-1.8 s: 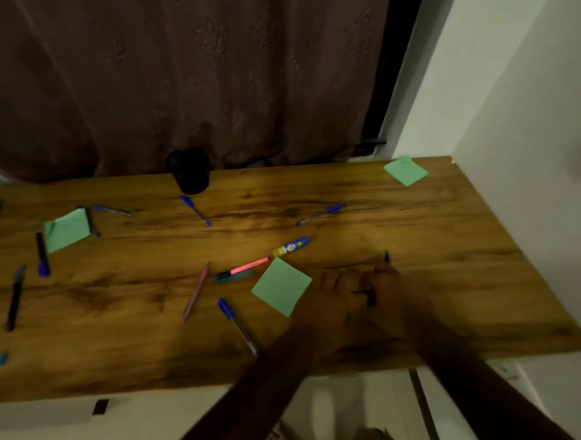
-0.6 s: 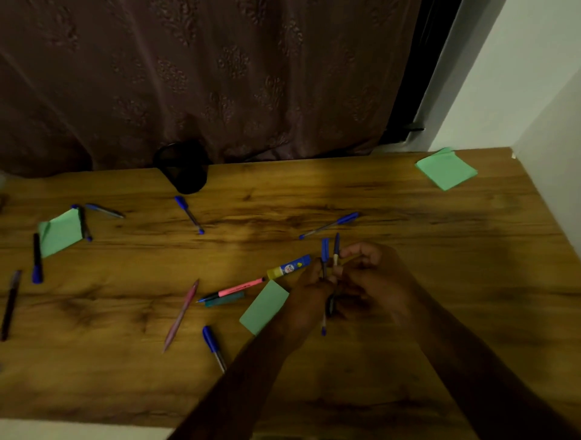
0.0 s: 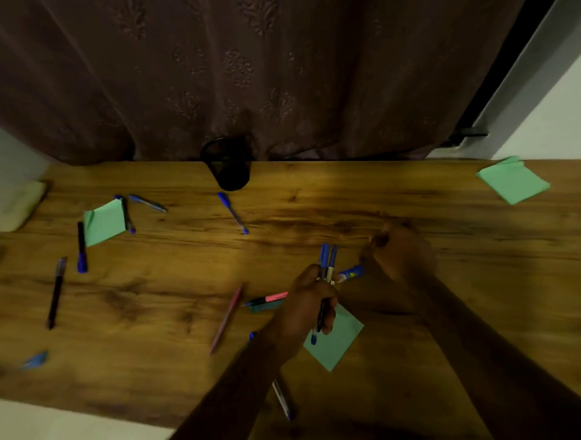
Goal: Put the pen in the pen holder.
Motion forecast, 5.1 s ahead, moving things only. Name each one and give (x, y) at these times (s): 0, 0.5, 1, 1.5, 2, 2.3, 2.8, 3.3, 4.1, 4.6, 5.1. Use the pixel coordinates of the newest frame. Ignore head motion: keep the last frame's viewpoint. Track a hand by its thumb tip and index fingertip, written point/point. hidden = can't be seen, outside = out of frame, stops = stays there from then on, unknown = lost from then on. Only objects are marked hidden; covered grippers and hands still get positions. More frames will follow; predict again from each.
pair of blue pens: (325, 286) (276, 275) (219, 269) (192, 276) (203, 265) (195, 278) (192, 295) (207, 266) (210, 131) (223, 149) (223, 166)
clear pen with blue cap: (377, 239) (310, 237) (212, 262) (181, 274) hidden hidden hidden hidden hidden hidden hidden
clear pen with blue cap: (233, 213) (233, 213) (233, 213) (227, 211) (193, 265) (190, 276) (186, 294) (201, 262) hidden hidden hidden
translucent pink pen: (226, 319) (226, 319) (226, 319) (226, 319) (226, 319) (221, 325) (224, 335) (213, 273) (217, 138) (226, 161) (215, 154)
left hand: (331, 290)/(338, 283) (284, 263)/(284, 268) (219, 253)/(225, 255) (192, 264)/(196, 265) (201, 254)/(204, 258) (193, 267)/(198, 264) (193, 288)/(198, 285) (198, 253)/(212, 249) (208, 145)/(212, 131) (216, 154)/(214, 150) (210, 206)/(208, 184)
right hand: (375, 240)/(378, 235) (306, 239)/(308, 223) (232, 247)/(223, 241) (235, 229)/(234, 226) (198, 280)/(193, 278) (213, 291)/(223, 288) (215, 314)/(219, 291) (203, 264)/(201, 250) (214, 137)/(210, 127) (229, 151)/(224, 149) (267, 193)/(249, 189)

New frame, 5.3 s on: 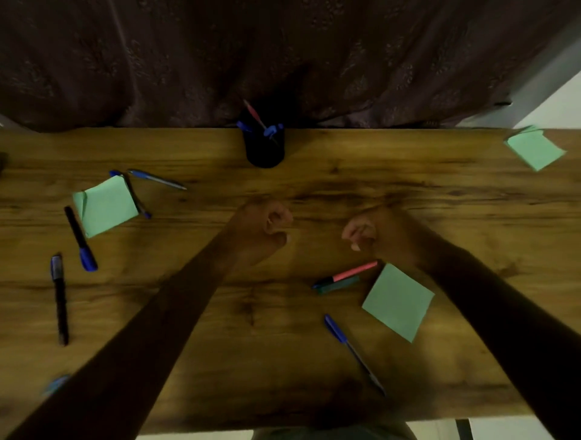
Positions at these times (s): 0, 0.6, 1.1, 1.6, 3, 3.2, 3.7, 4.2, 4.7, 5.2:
pink pen with black grip: (346, 275) (343, 280) (345, 281) (334, 320) outside outside (2, 356) hidden hidden hidden
clear pen with blue cap: (355, 354) (355, 354) (355, 354) (355, 354) (169, 422) (119, 412) (31, 337) (66, 277) (17, 274) (82, 255)
black pen with clear cap: (60, 299) (60, 299) (60, 299) (60, 299) (60, 299) (60, 299) (60, 299) (62, 283) (11, 273) (72, 262)
black pen with blue cap: (80, 239) (80, 239) (80, 239) (80, 239) (80, 239) (80, 239) (80, 239) (82, 240) (79, 246) (88, 249)
left hand: (286, 237)/(291, 221) (298, 287)/(299, 277) (316, 308)/(322, 301) (325, 305)/(334, 310) (150, 405)/(162, 394) (89, 399)/(101, 386) (25, 336)/(31, 331) (57, 283)/(43, 287) (13, 275)/(3, 263) (64, 260)/(67, 226)
right hand: (354, 246)/(343, 238) (361, 269)/(347, 269) (364, 274)/(354, 271) (355, 328)/(345, 322) (165, 430)/(133, 398) (106, 422)/(80, 384) (65, 315)/(54, 307) (73, 258)/(80, 250) (76, 263)/(93, 248) (87, 242)/(66, 237)

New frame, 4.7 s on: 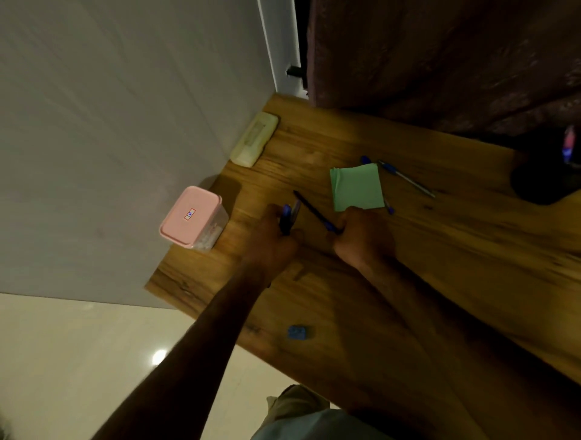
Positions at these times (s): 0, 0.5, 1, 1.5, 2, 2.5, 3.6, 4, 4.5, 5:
clear pen with blue cap: (285, 223) (339, 228) (329, 240) (337, 240) (342, 217) (355, 227) (344, 239) (359, 221) (432, 212) outside
black pen with clear cap: (290, 223) (344, 234) (343, 250) (364, 252) (369, 226) (384, 225) (371, 239) (390, 226) (470, 220) outside
black pen with blue cap: (318, 214) (343, 224) hidden hidden hidden hidden hidden hidden hidden hidden
light blue pen: (407, 179) (407, 179) (406, 178) (388, 183) (379, 230) (389, 247) (365, 273) (382, 267) hidden hidden
clear pen with blue cap: (381, 185) (381, 185) (381, 185) (381, 185) (381, 185) (381, 185) (393, 182) (399, 194) (466, 224) outside
left hand: (299, 228)/(292, 214) (353, 235)/(349, 202) (358, 240)/(356, 243) (381, 230)/(377, 239) (385, 209)/(379, 203) (386, 238)/(385, 235) (383, 244)/(383, 253) (414, 204)/(407, 224) (491, 208)/(484, 225) outside
right hand: (328, 233)/(339, 223) (360, 222)/(350, 212) (420, 186)/(418, 182) (403, 199)/(400, 196) (396, 231)/(392, 217) (397, 236)/(402, 237) (405, 202)/(409, 201) (424, 231)/(424, 231) (484, 244)/(484, 229) outside

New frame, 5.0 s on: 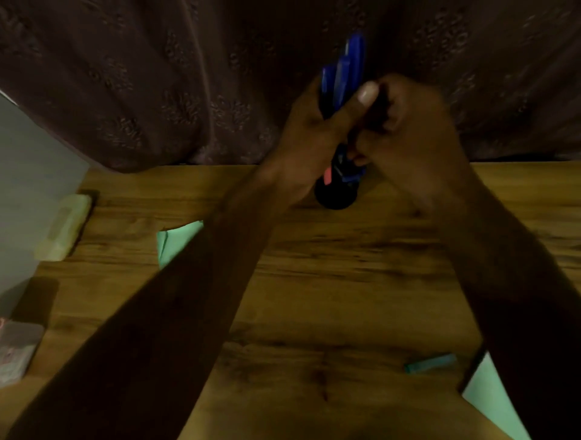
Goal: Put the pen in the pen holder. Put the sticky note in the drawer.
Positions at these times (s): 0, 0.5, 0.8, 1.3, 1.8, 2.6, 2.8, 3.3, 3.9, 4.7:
clear pen with blue cap: (327, 97) (340, 110) hidden hidden hidden hidden hidden hidden hidden hidden
black pen with clear cap: (339, 102) (350, 114) (349, 122) hidden hidden hidden hidden hidden hidden hidden
clear pen with blue cap: (350, 91) (361, 108) (356, 118) (359, 129) hidden hidden hidden hidden hidden hidden
left hand: (362, 101)/(360, 101) (369, 114)/(365, 99) (373, 135)/(362, 117) (371, 133)/(377, 123) (365, 145)/(359, 123) (271, 247)/(264, 200) (228, 292)/(223, 238) outside/(136, 397) outside outside
right hand: (354, 131)/(353, 111) (365, 128)/(365, 116) (364, 138)/(360, 117) (373, 139)/(373, 140) (371, 162)/(363, 138) (303, 243)/(308, 192) (269, 293)/(275, 231) outside/(188, 410) outside outside

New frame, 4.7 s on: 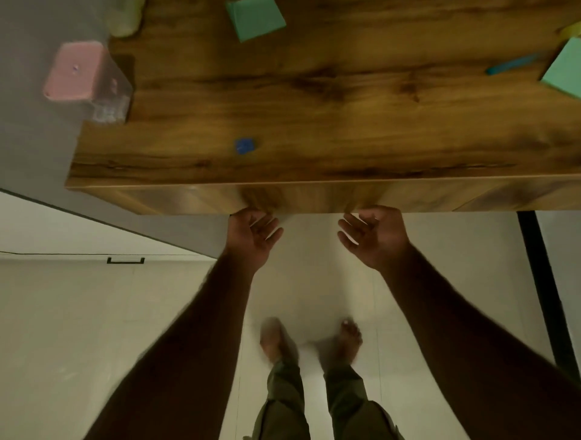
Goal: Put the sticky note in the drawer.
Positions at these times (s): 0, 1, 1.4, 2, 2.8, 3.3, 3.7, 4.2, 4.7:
wooden desk drawer: (304, 196) (306, 216) (306, 230) (308, 265) (306, 282) (292, 279) stops
left hand: (263, 216)/(267, 215) (263, 251)/(257, 235) (262, 289)/(256, 270) (261, 363)/(257, 336) (260, 396)/(250, 391) (257, 415)/(263, 412) outside outside outside
right hand: (357, 217)/(354, 213) (350, 251)/(354, 231) (353, 287)/(355, 268) (359, 359)/(362, 334) (356, 396)/(360, 369) (362, 434)/(356, 423) outside outside outside

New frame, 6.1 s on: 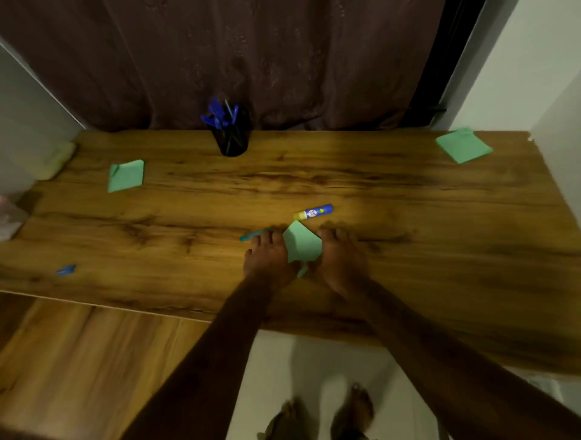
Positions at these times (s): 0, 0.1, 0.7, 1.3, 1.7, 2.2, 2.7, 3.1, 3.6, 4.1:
green sticky note pad: (301, 246) (303, 245) (334, 213) (431, 165) (443, 158) (447, 164) (391, 180) (254, 280) (63, 430) (83, 423)
green sticky note pad with curled edge: (464, 146) (464, 146) (464, 146) (459, 144) (449, 149) (449, 155) (420, 161) (294, 233) (148, 409) outside
left hand: (303, 263)/(275, 226) (306, 262)/(281, 224) (325, 211)/(331, 195) (423, 157)/(426, 149) (434, 153)/(440, 146) (445, 154)/(440, 153) (384, 175)/(383, 169) (234, 288)/(248, 265) outside/(47, 425) (53, 432)/(59, 419)
right hand: (306, 262)/(321, 231) (305, 264)/(322, 231) (349, 215)/(347, 193) (466, 154)/(471, 136) (452, 153)/(467, 141) (456, 158)/(460, 148) (434, 149)/(440, 128) (297, 216)/(298, 211) (141, 398)/(141, 385) (141, 420)/(139, 410)

